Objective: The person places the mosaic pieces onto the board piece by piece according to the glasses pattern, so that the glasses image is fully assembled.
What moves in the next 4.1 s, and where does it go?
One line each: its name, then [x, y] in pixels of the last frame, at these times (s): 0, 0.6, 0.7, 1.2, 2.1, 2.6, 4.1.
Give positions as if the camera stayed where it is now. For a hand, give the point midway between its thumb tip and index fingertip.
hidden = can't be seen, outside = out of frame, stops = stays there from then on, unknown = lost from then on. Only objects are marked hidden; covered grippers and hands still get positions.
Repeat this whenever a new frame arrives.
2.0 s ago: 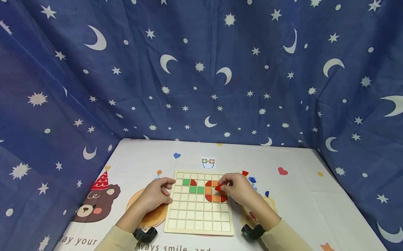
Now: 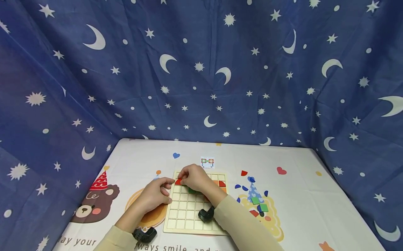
green square tile: [256, 201] [256, 201] [256, 201] [256, 201] [255, 200] [254, 200] [226, 195]
right hand: [179, 182] [181, 181] [183, 180] [200, 183] [237, 196] [252, 201] [227, 194]

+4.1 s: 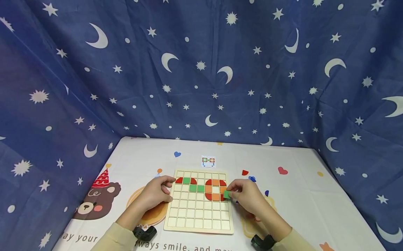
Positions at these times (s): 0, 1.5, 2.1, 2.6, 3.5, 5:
green square tile: [227, 195] [179, 187] stops
right hand: [227, 193] [180, 185] [179, 188] [180, 188] [197, 185] [251, 214]

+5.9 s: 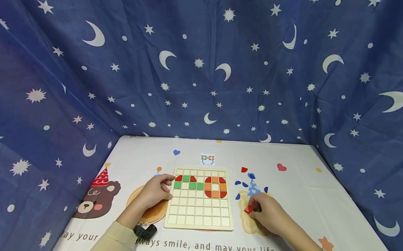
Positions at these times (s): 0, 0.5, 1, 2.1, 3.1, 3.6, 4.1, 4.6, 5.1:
red quarter-circle tile: [249, 208] [243, 199] [228, 195] [185, 193] [177, 192] stops
right hand: [249, 212] [242, 198] [227, 192] [184, 191] [176, 191] stops

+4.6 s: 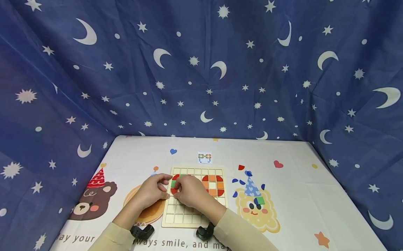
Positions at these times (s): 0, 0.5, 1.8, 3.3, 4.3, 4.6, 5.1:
green square tile: [260, 200] [260, 200] [260, 200] [259, 199] [216, 191] [201, 191] [185, 192]
right hand: [175, 193] [174, 193] [210, 190] [259, 200] [216, 192] [201, 193] [185, 193]

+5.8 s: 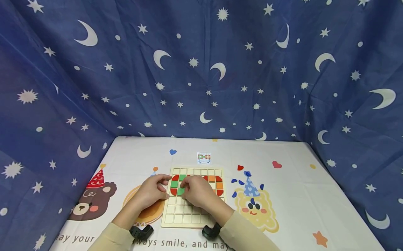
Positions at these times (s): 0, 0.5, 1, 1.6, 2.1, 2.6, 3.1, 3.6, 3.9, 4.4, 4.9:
red quarter-circle tile: [240, 167] [240, 167] [240, 167] [239, 167] [239, 167] [239, 167] [235, 170] [226, 174] [214, 181] [195, 189] [189, 192]
right hand: [181, 193] [184, 192] [197, 183] [223, 171] [238, 165] [238, 167] [236, 169] [228, 173] [215, 179] [197, 187] [190, 190]

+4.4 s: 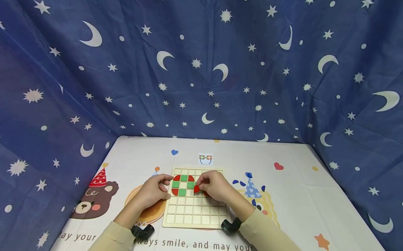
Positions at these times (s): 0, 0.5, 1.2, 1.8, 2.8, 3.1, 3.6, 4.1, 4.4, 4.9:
red quarter-circle tile: [196, 189] [190, 192] stops
blue semicircle tile: [236, 182] [236, 182] [236, 182] [236, 182] [236, 182] [236, 182] [235, 182] [234, 182] [229, 184] [206, 190]
right hand: [198, 187] [191, 190] [189, 193] [190, 193] [223, 190] [233, 188] [233, 183] [231, 184] [227, 186] [205, 192]

